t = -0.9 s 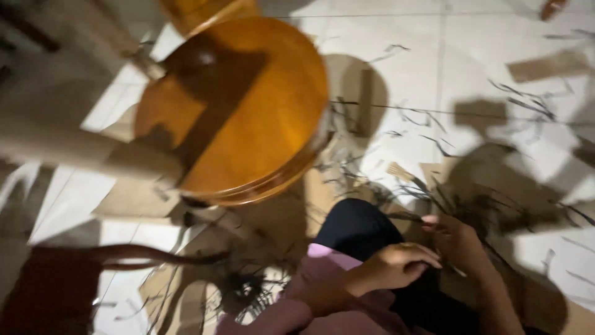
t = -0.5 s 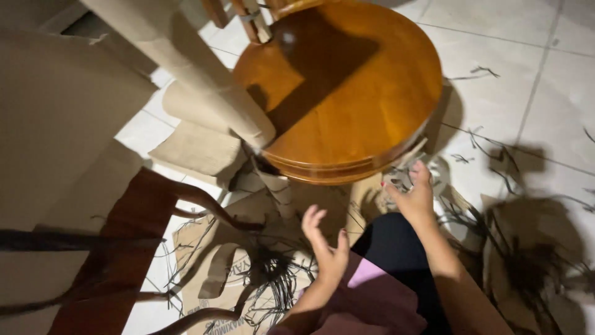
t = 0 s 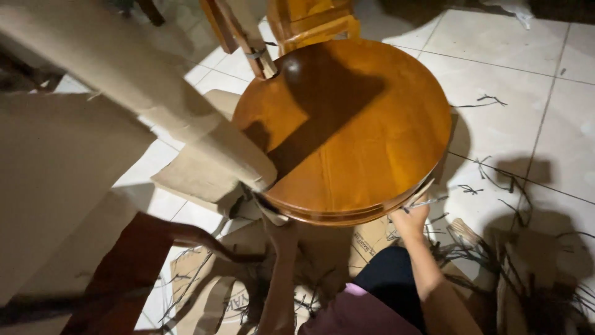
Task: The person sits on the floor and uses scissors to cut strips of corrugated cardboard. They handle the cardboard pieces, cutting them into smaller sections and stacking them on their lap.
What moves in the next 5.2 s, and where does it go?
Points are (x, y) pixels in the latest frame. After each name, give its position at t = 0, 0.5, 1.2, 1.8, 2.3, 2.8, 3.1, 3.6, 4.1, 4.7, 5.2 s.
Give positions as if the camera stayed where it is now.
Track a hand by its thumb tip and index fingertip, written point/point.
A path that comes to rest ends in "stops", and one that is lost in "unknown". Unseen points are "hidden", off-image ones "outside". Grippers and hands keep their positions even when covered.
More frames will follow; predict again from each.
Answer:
round-seat honey-brown wooden chair: (340, 128) (363, 131) (393, 124) (377, 93) (416, 97) (455, 91) (462, 90) (490, 77) (508, 72) (516, 66) (502, 65)
left hand: (294, 218)/(263, 199) (308, 213)/(280, 194) (310, 201)/(293, 183) (314, 171)/(278, 152) (334, 169)/(314, 150) (366, 149)/(337, 130) (369, 143)/(340, 128) (394, 131)/(366, 117) (409, 128)/(382, 113) (419, 123)/(389, 108) (376, 231)/(366, 205)
right hand: (382, 200)/(404, 184) (395, 197)/(419, 183) (413, 204)/(444, 184) (404, 189)/(430, 173) (438, 179)/(476, 175) (506, 175)/(490, 181) (491, 188)/(486, 178) (520, 177)/(507, 168) (523, 155)/(519, 148) (523, 156)/(539, 152) (416, 215)/(425, 202)

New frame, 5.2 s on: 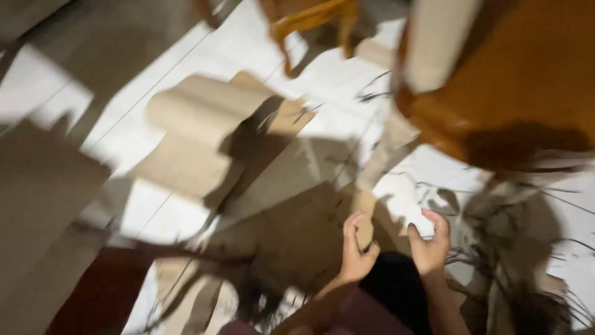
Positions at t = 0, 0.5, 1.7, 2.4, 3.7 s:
dark red wooden furniture wrapped in tied cardboard: (56, 251) (56, 251) (4, 330) (65, 299) (53, 261)
left hand: (373, 244)/(364, 217) outside/(289, 334) outside outside outside
right hand: (415, 226)/(425, 212) (304, 294)/(301, 279) (177, 258)/(178, 255) (242, 215)/(243, 208) (243, 251)/(249, 227)

